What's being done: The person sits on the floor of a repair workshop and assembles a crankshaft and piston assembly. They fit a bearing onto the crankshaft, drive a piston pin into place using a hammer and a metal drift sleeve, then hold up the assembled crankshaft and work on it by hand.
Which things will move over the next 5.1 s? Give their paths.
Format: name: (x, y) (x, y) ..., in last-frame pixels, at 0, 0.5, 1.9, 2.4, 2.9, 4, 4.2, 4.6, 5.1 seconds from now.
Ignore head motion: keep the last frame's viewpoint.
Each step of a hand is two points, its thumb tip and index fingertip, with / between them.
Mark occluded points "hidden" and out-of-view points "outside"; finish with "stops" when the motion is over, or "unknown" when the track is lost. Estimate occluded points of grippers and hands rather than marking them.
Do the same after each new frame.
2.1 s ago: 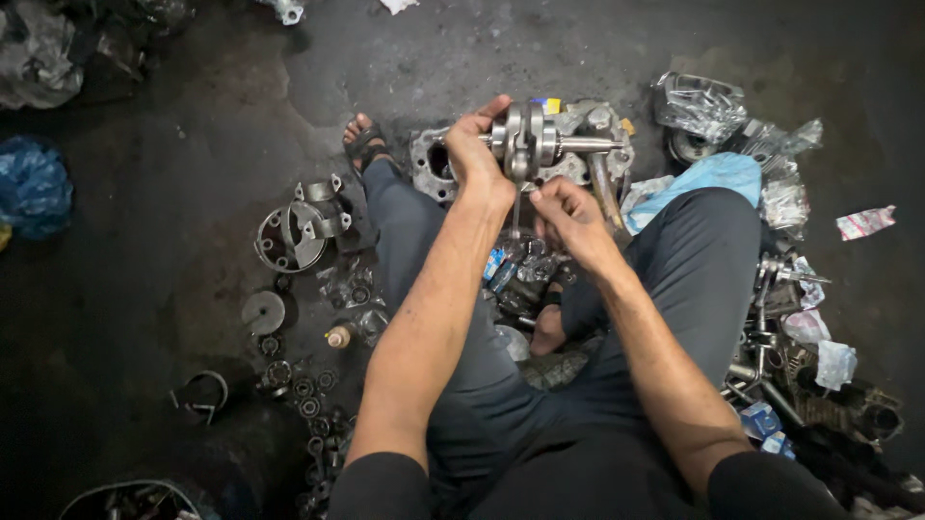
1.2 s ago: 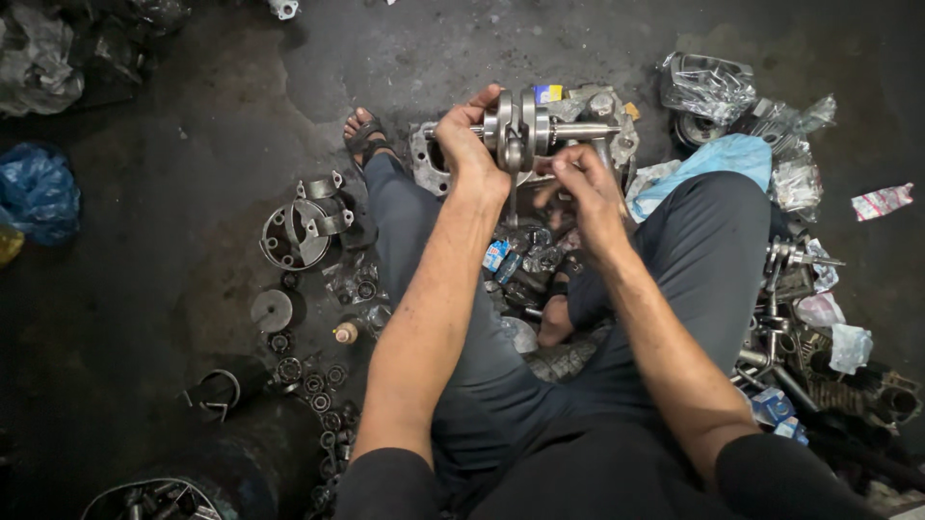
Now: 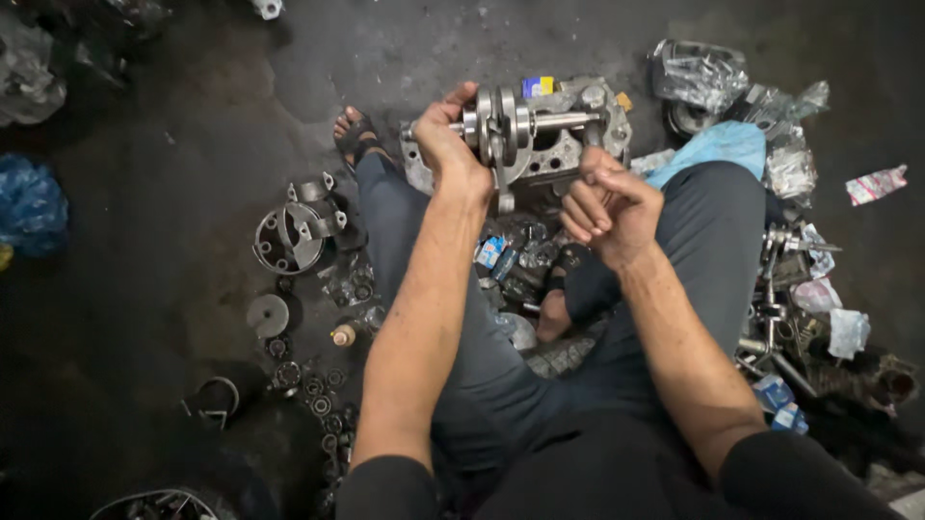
steel crankshaft with connecting rod: (499, 126) (508, 126) (593, 174) hidden hidden (814, 139) (803, 147) (775, 159) (792, 261)
left hand: (455, 110)/(470, 85) (466, 106)/(481, 85) (530, 134)/(575, 125) unknown
right hand: (606, 170)/(595, 181) (521, 167)/(530, 161) (656, 215)/(676, 131) outside outside outside unknown

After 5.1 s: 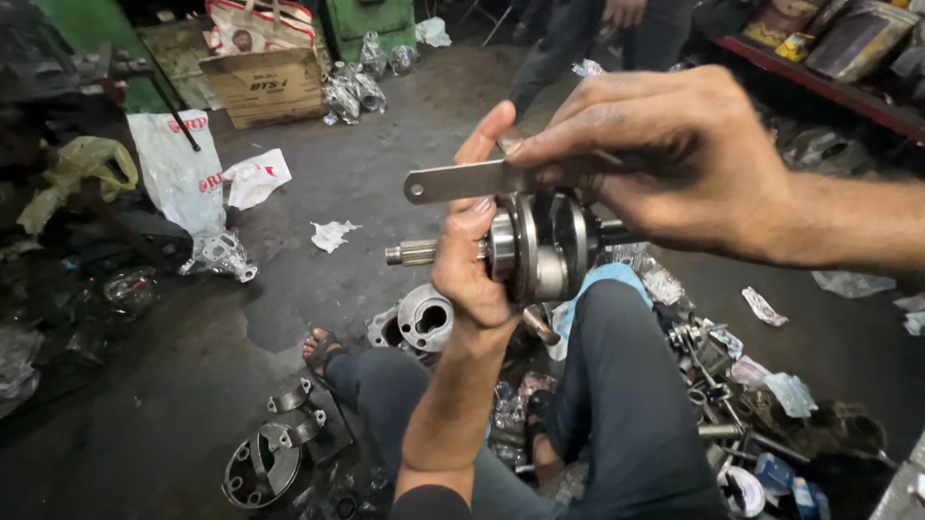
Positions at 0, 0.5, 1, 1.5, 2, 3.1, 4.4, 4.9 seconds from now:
steel crankshaft with connecting rod: (546, 246) (486, 272) (467, 272) (471, 248) (482, 239) (488, 241) (479, 242) hidden
flat metal strip with hole: (491, 178) (367, 233) (352, 217) (419, 178) (431, 161) (425, 161) hidden outside
left hand: (471, 207)/(500, 122) (409, 241)/(428, 131) (385, 227)/(409, 130) (410, 236)/(424, 119) (411, 209)/(439, 120) (412, 206)/(444, 122) (408, 217)/(425, 122) unknown
right hand: (565, 175)/(526, 153) (507, 200)/(448, 179) (478, 191)/(415, 185) (504, 173)/(464, 126) (505, 179)/(467, 146) (511, 182)/(460, 148) (606, 173)/(586, 158) outside

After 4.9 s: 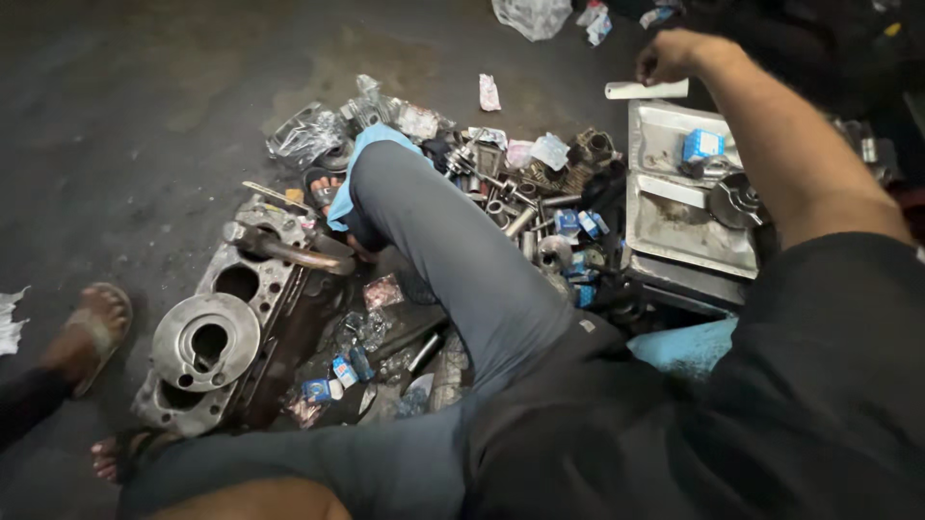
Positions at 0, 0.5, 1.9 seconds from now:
flat metal strip with hole: (646, 90) (636, 121) (636, 121)
right hand: (638, 90)/(628, 80) (463, 130)/(446, 119) (242, 267)/(227, 236)

